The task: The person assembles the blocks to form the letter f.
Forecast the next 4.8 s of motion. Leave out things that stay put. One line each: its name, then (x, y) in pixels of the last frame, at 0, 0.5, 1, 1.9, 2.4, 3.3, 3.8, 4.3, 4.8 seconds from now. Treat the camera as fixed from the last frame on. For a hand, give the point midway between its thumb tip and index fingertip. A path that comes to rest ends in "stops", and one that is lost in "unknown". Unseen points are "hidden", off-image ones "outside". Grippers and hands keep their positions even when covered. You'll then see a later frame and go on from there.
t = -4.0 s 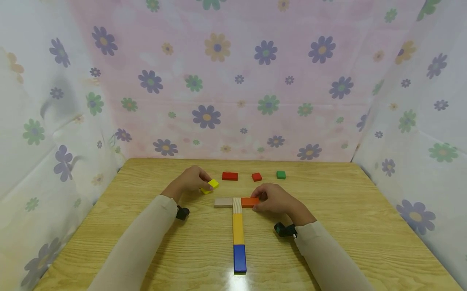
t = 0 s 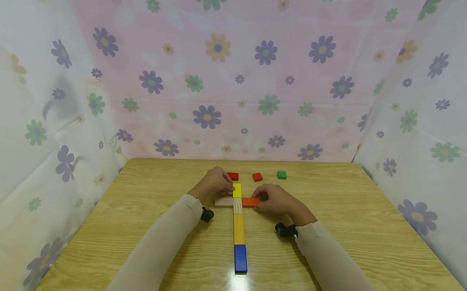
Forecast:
left hand: (239, 188) (238, 189) (238, 189) (237, 189) (236, 190) (233, 191) (230, 193) (231, 197) (230, 199)

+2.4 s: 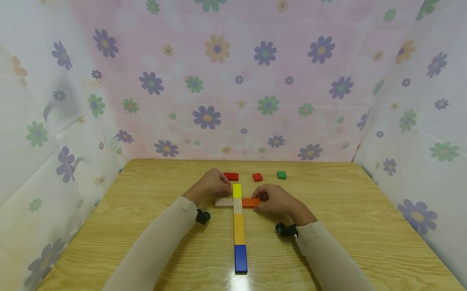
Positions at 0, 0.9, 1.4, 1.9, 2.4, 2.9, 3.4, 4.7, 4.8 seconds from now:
left hand: (236, 190) (234, 191) (231, 194) (231, 197) (230, 200) (230, 203) stops
right hand: (257, 206) (257, 206) (257, 206) (257, 206) (257, 206) (256, 204) (256, 199) (240, 174) (239, 175)

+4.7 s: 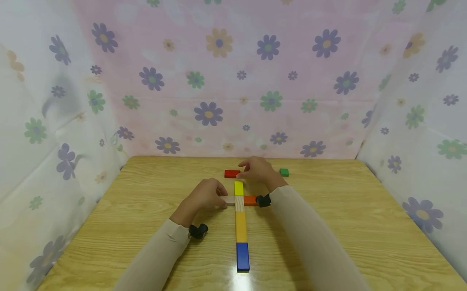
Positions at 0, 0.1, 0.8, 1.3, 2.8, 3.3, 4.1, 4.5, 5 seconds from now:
red rectangular block: (232, 174) (232, 174) (231, 174) (233, 173) (249, 173) (246, 175) stops
right hand: (242, 172) (241, 173) (239, 174) (241, 175) (258, 172) (255, 175) stops

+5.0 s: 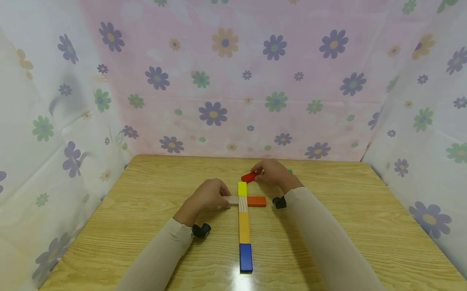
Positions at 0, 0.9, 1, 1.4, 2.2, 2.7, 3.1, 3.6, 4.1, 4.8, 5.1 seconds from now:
right hand: (257, 176) (257, 176) (257, 176) (258, 174) (271, 160) (283, 165) (280, 172) (280, 175) (280, 176) (278, 175) (274, 175)

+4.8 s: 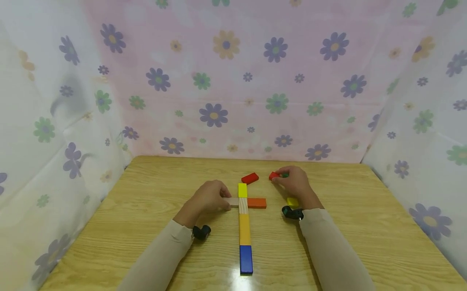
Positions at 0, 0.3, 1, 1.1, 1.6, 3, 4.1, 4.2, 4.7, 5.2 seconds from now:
small red square block: (274, 176) (270, 175) (267, 176) stops

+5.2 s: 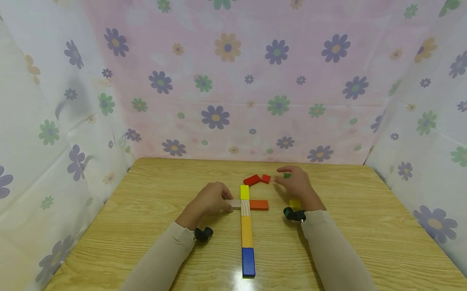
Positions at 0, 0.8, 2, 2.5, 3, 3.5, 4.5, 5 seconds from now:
right hand: (280, 175) (297, 175) (296, 179) (296, 180) (296, 181) (296, 179) (293, 183) (289, 185)

